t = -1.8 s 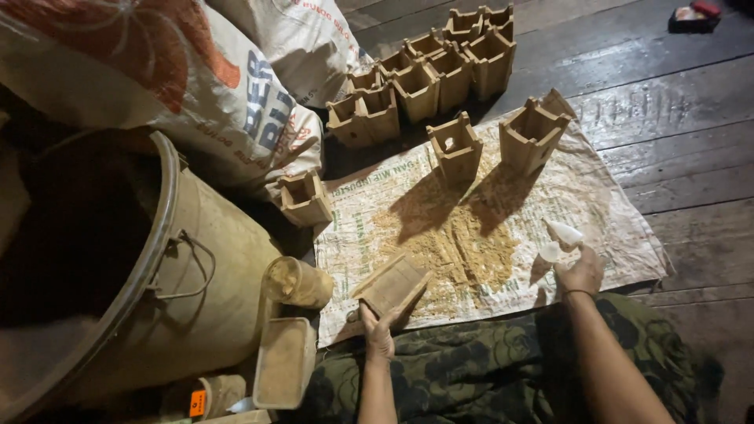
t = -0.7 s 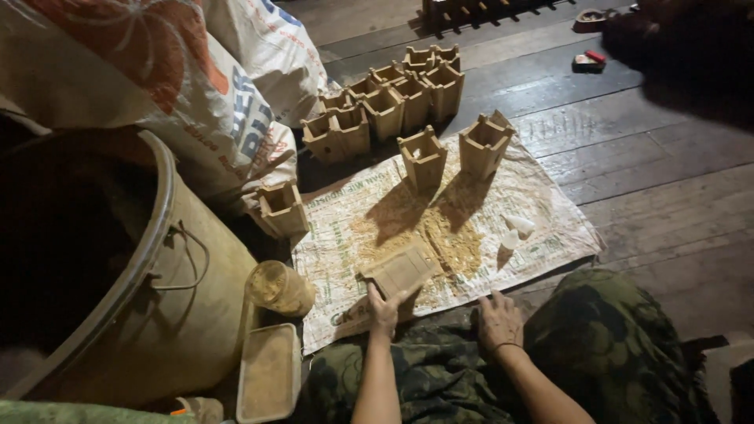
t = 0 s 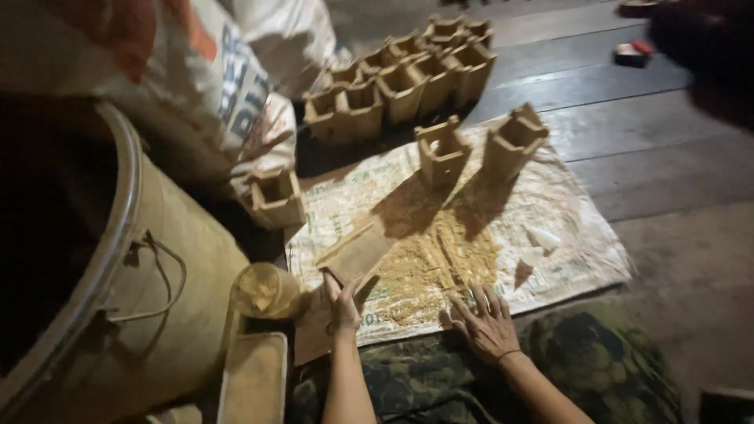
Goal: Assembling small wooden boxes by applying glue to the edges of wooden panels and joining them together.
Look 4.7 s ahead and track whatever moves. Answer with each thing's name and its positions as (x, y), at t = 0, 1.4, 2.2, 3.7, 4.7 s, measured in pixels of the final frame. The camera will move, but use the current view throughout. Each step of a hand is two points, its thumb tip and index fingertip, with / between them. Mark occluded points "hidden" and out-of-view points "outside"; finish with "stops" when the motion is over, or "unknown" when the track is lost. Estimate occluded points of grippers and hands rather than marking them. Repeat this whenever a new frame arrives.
tapered wooden box: (357, 253) (387, 256) (399, 269) stops
left hand: (360, 275)/(328, 258) (367, 267)/(352, 262) (371, 279)/(364, 270) stops
right hand: (458, 322)/(453, 296) (433, 266)/(434, 262) (428, 273)/(429, 256) (424, 277)/(433, 251) (419, 278)/(427, 262)

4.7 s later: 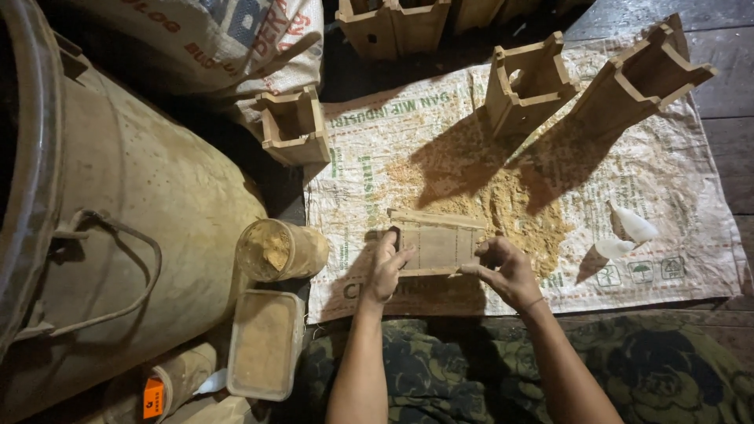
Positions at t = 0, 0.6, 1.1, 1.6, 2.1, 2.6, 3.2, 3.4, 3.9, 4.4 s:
left hand: (403, 253)/(397, 233) (404, 253)/(403, 236) (406, 252)/(402, 234) (401, 249)/(395, 230) (403, 250)/(398, 230) (404, 248)/(394, 233) (412, 257)/(400, 230) (404, 247)/(401, 227) (402, 240)/(401, 228) (391, 238)/(395, 219)
right hand: (465, 271)/(479, 252) (468, 264)/(481, 245) (465, 264)/(481, 237) (497, 260)/(500, 260) (449, 253)/(456, 259) (425, 278)/(424, 265) (497, 262)/(501, 262) (494, 257)/(504, 262) (430, 272)/(434, 251) (420, 283)/(422, 260)

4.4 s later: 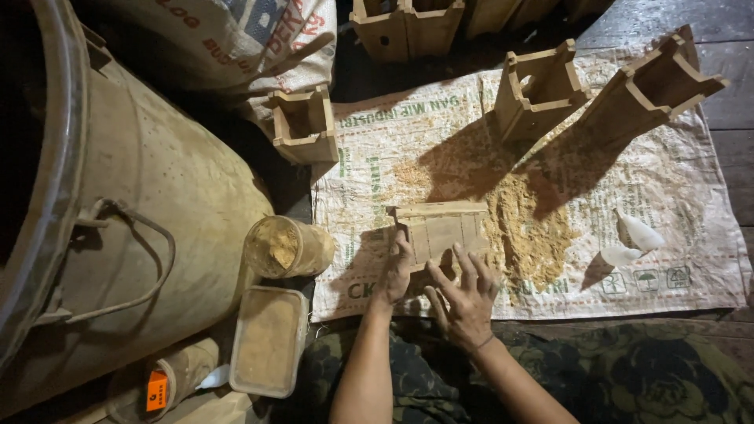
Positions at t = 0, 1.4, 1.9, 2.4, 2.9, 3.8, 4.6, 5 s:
left hand: (398, 239)/(402, 220) (392, 240)/(407, 225) (399, 237)/(411, 225) (399, 245)/(409, 225) (394, 247)/(412, 226) (397, 243)/(417, 220) (394, 244)/(412, 217) (398, 249)/(409, 227)
right hand: (427, 285)/(429, 262) (453, 264)/(451, 262) (435, 255)/(439, 243) (437, 245)/(441, 245) (516, 275)/(518, 267) (436, 254)/(436, 251) (445, 257)/(471, 235) (451, 252)/(471, 228)

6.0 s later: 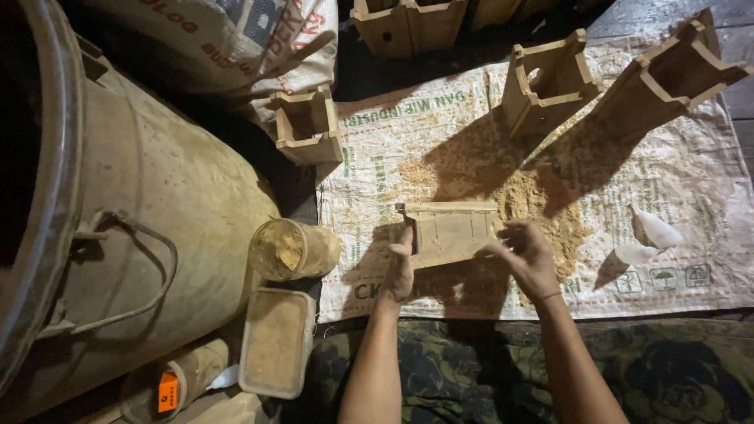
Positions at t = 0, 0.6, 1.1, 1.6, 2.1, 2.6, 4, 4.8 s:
left hand: (394, 247)/(412, 225) (394, 245)/(413, 225) (392, 237)/(420, 211) (400, 241)/(423, 215) (390, 249)/(415, 226) (392, 249)/(414, 225) (398, 252)/(420, 226) (403, 254)/(420, 228)
right hand: (488, 247)/(507, 222) (501, 237)/(509, 226) (428, 279)/(422, 259) (424, 260)/(430, 217) (452, 234)/(457, 224) (519, 273)/(519, 269) (443, 245)/(450, 237) (445, 237)/(451, 233)

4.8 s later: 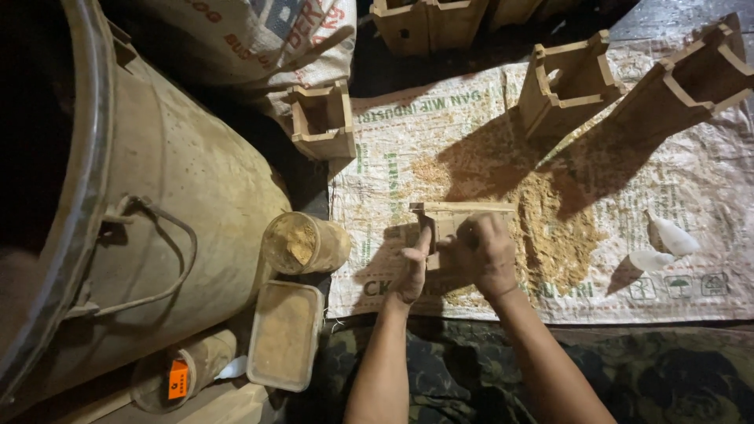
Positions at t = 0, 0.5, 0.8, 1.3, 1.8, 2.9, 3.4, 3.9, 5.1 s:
small white glue bottle: (650, 260) (650, 260) (650, 260) (650, 260) (650, 260) (653, 264) (488, 280) (479, 279) (477, 281)
left hand: (413, 251)/(430, 227) (405, 249)/(429, 219) (407, 241)/(430, 216) (404, 249)/(427, 225) (405, 249)/(427, 225) (404, 256)/(422, 227) (420, 260)/(421, 231) (420, 251)/(427, 220) (453, 270)/(423, 226)
right hand: (456, 236)/(462, 232) (500, 232)/(524, 227) (539, 244)/(544, 239) (480, 254)/(508, 224) (450, 253)/(478, 214) (638, 255)/(673, 260) (482, 290)/(493, 272) (476, 292)/(484, 273) (477, 286)/(484, 268)

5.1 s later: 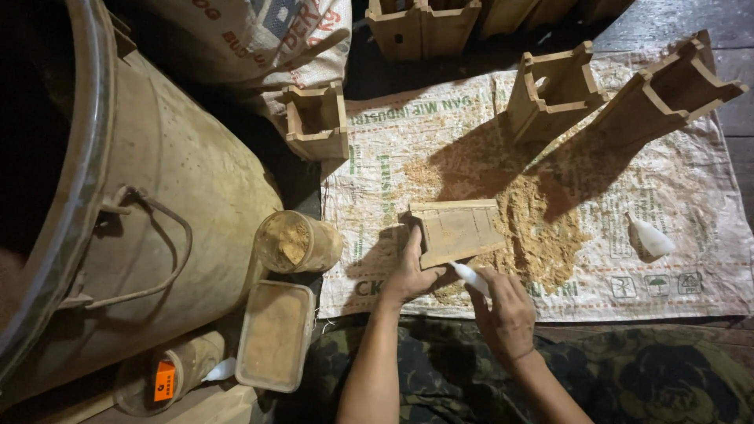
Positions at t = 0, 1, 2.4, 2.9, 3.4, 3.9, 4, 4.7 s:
small white glue bottle: (471, 278) (445, 284) (462, 280) (455, 282) (466, 278) (479, 275) (482, 275) (506, 270)
right hand: (470, 285)/(476, 267) (448, 288)/(450, 273) (465, 281)/(467, 267) (459, 283)/(458, 270) (467, 279)/(472, 268) (479, 276)/(481, 270) (481, 274)/(484, 271) (500, 269)/(508, 260)

